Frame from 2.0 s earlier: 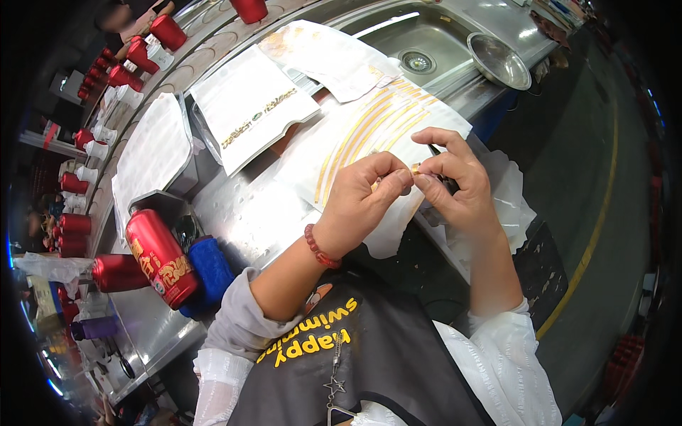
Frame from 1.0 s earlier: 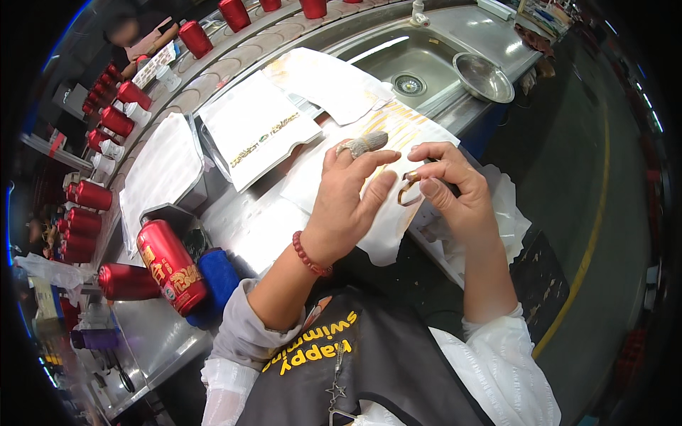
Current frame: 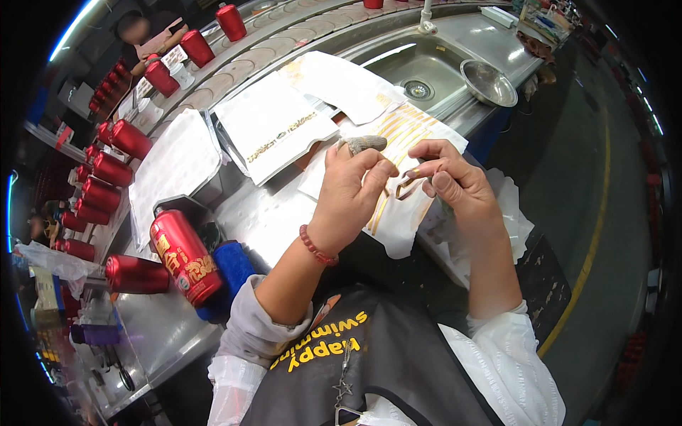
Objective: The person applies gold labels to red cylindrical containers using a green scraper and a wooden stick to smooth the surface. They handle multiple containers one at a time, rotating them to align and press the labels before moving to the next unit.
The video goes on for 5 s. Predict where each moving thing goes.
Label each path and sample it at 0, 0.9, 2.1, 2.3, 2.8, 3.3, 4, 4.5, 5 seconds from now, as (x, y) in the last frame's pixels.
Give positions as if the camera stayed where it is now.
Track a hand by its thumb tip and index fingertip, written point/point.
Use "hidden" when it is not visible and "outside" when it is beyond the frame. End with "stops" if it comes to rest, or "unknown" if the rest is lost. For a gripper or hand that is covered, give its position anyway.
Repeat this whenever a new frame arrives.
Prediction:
red bottle with gold lettering: (185, 256) (185, 256) (185, 256) (185, 256) (188, 255) (170, 264) (186, 256) stops
thin gold label strip: (404, 186) (391, 179) (209, 290) (205, 295) (220, 286) (211, 299) (216, 293) stops
left hand: (386, 173)/(389, 174) (386, 189)/(389, 167) (199, 295)/(197, 297) (195, 304)/(192, 306) (218, 297)/(184, 280) (211, 311)/(195, 284) (208, 304)/(207, 304) (197, 299)/(192, 288) (200, 295)/(187, 283)
right hand: (435, 177)/(413, 175) (408, 182)/(392, 180) (214, 294)/(211, 290) (214, 297)/(221, 292) (230, 288)/(222, 286) (225, 298)/(211, 298) (223, 284)/(227, 279) (226, 283)/(232, 277) (226, 282)/(233, 275)

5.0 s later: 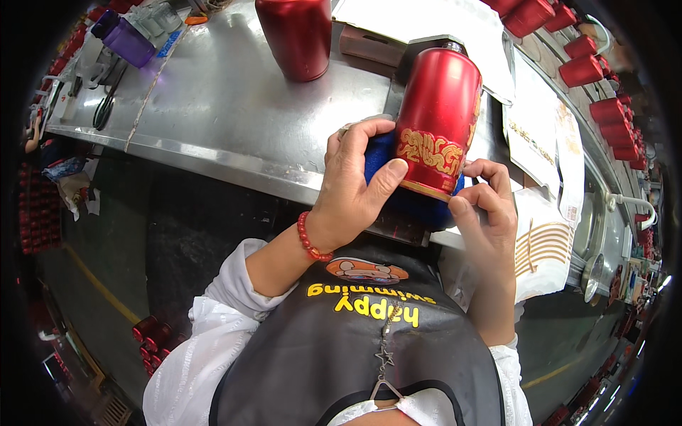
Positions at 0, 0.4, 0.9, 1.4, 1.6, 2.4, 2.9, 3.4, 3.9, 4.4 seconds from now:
left hand: (412, 172)/(387, 128) (395, 171)/(381, 132) (347, 155)/(359, 163) (339, 185)/(352, 154) (334, 195)/(342, 174) (415, 173)/(391, 119) (418, 177)/(388, 115) (416, 178)/(389, 113) (417, 177)/(391, 118) (386, 193)/(399, 175)

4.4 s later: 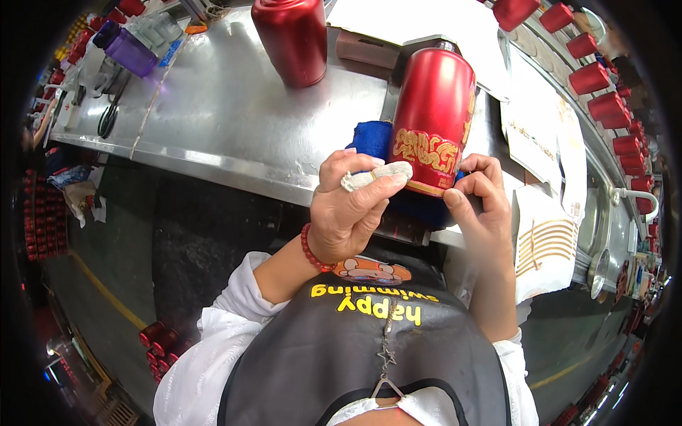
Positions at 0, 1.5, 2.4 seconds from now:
thin gold label strip: (425, 189) (445, 197) (435, 193)
left hand: (384, 193)/(396, 174) (395, 200)/(407, 212) (386, 197)/(402, 208)
right hand: (444, 194)/(455, 197) (466, 206)/(472, 209) (460, 202)/(469, 207)

